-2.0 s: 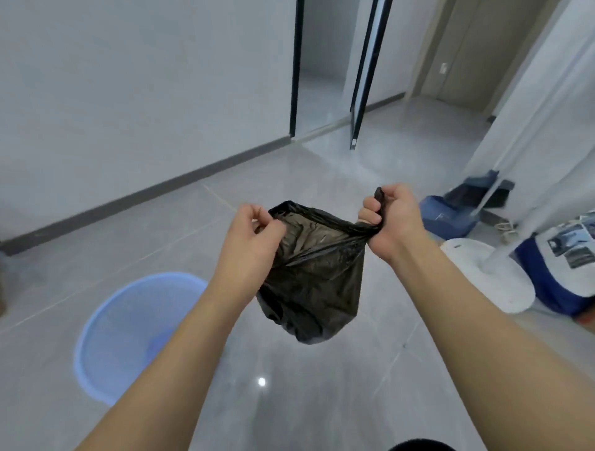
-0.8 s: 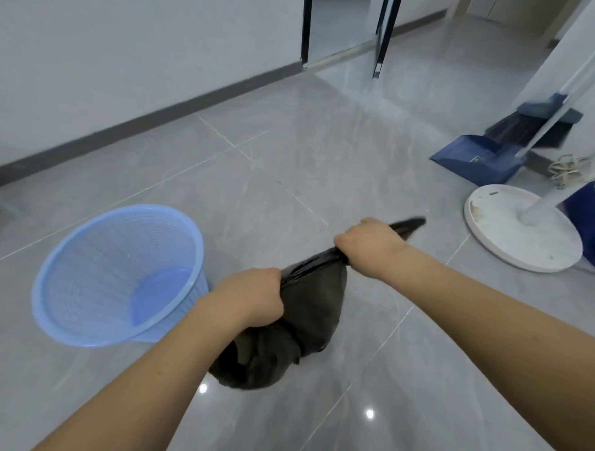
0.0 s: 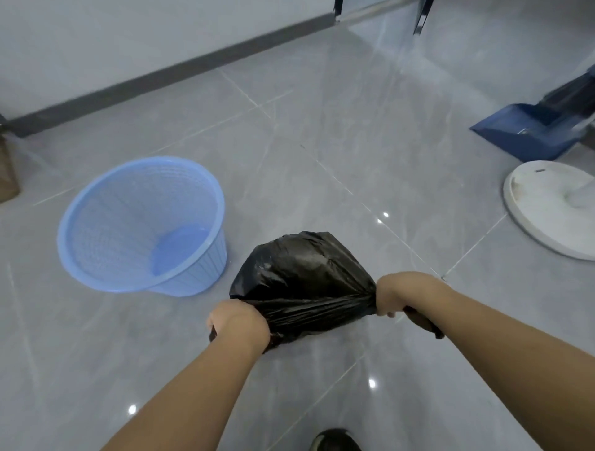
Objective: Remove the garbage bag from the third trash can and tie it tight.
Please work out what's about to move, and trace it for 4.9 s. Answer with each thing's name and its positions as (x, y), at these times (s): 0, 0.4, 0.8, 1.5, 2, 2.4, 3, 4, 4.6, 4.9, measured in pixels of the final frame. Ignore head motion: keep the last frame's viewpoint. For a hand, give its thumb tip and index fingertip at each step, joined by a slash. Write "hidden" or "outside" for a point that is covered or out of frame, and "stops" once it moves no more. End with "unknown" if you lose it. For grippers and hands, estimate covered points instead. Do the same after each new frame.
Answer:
black garbage bag: (302, 286) (305, 271) (319, 262) (336, 241) (331, 257) (318, 264) (305, 276) (309, 300) (312, 284) (310, 281)
left hand: (248, 334)/(238, 320) (260, 313)/(268, 315) (309, 264)/(299, 305) (293, 260)/(280, 265) (288, 284)/(297, 276) (265, 267)/(265, 266) (264, 249)/(266, 249) (286, 237)/(289, 245) (288, 234)/(294, 238) (306, 247)/(295, 237)
right hand: (382, 310)/(390, 316) (361, 283)/(372, 287) (369, 243)/(363, 245) (398, 208)/(397, 213) (347, 226)/(338, 221) (322, 272)/(313, 257) (305, 288)/(301, 277) (322, 274)/(321, 272) (337, 260)/(323, 243) (335, 256)/(317, 243)

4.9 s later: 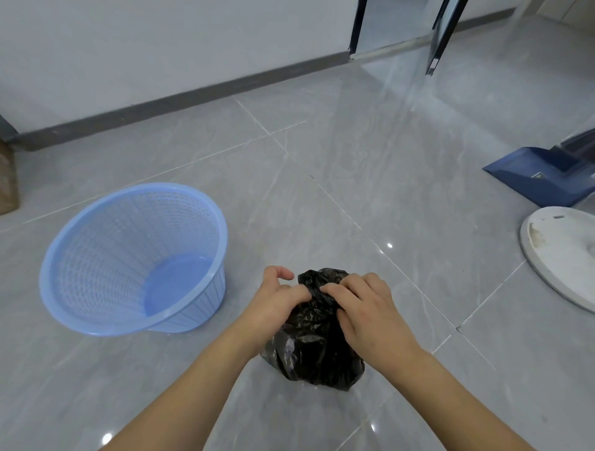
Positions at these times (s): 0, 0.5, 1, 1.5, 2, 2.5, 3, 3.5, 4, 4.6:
black garbage bag: (314, 333) (321, 338) (321, 344) (320, 338) (321, 333) (321, 331) (331, 330) (319, 317) (319, 348) (324, 342)
left hand: (313, 293)/(300, 279) (307, 309)/(310, 291) (290, 326)/(308, 297) (283, 330)/(301, 301) (299, 282)/(304, 284) (298, 295)/(305, 276) (319, 297)/(322, 301) (244, 264)/(249, 262) (309, 298)/(270, 327) (308, 338)/(297, 343)
right hand: (344, 305)/(324, 288) (339, 312)/(331, 313) (336, 308)/(321, 320) (339, 297)/(322, 311) (332, 295)/(324, 304) (339, 295)/(325, 304) (338, 288)/(323, 301) (365, 275)/(380, 299) (361, 292)/(396, 322) (346, 290)/(329, 291)

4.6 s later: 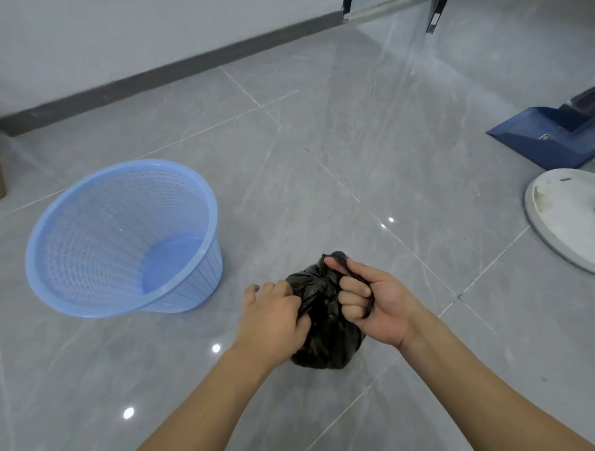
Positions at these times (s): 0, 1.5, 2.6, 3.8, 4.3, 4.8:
black garbage bag: (324, 314) (322, 304) (334, 307) (334, 315) (328, 311) (325, 308)
left hand: (307, 311)/(296, 317) (301, 263)/(311, 267) (323, 255)/(334, 260) (331, 288)/(332, 281) (310, 279)/(316, 274) (309, 271)/(316, 284)
right hand: (344, 262)/(326, 263) (340, 288)/(333, 276) (350, 278)/(341, 262) (346, 283)/(349, 284) (344, 272)/(337, 273) (336, 266)/(328, 267)

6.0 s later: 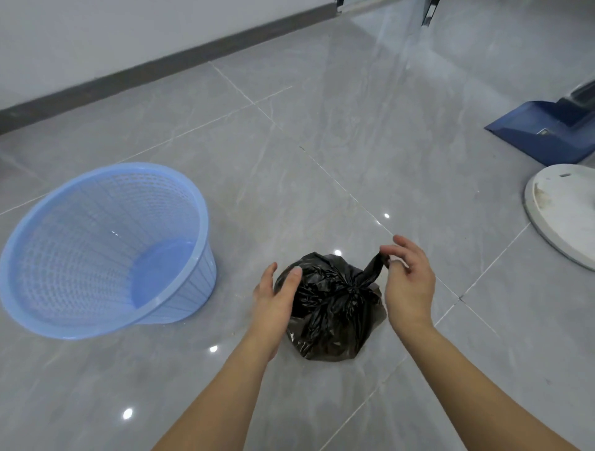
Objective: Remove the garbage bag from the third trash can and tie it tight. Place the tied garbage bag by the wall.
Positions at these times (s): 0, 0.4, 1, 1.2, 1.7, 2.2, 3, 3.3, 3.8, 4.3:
black garbage bag: (331, 305) (321, 299) (320, 257) (322, 120) hidden hidden hidden hidden hidden hidden
left hand: (301, 265)/(277, 259) (273, 283)/(282, 279) (268, 219)/(288, 225) (237, 36)/(293, 78) unknown
right hand: (398, 263)/(383, 246) (418, 263)/(411, 256) (366, 221)/(336, 225) (406, 53)/(369, 59) unknown

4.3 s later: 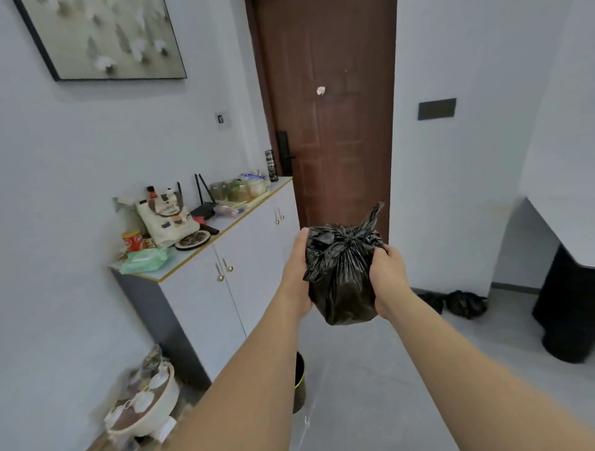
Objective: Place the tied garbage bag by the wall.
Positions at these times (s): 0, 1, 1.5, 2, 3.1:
black garbage bag: (342, 272) (414, 178) (415, 192) (405, 288) (409, 294)
left hand: (311, 229)/(336, 239) (403, 163)/(405, 170) (403, 183)/(403, 187) (398, 281)/(398, 284) (400, 286)/(400, 289)
right hand: (376, 253)/(371, 244) (431, 167)/(426, 168) (430, 184)/(428, 186) (415, 281)/(414, 281) (420, 288)/(422, 288)

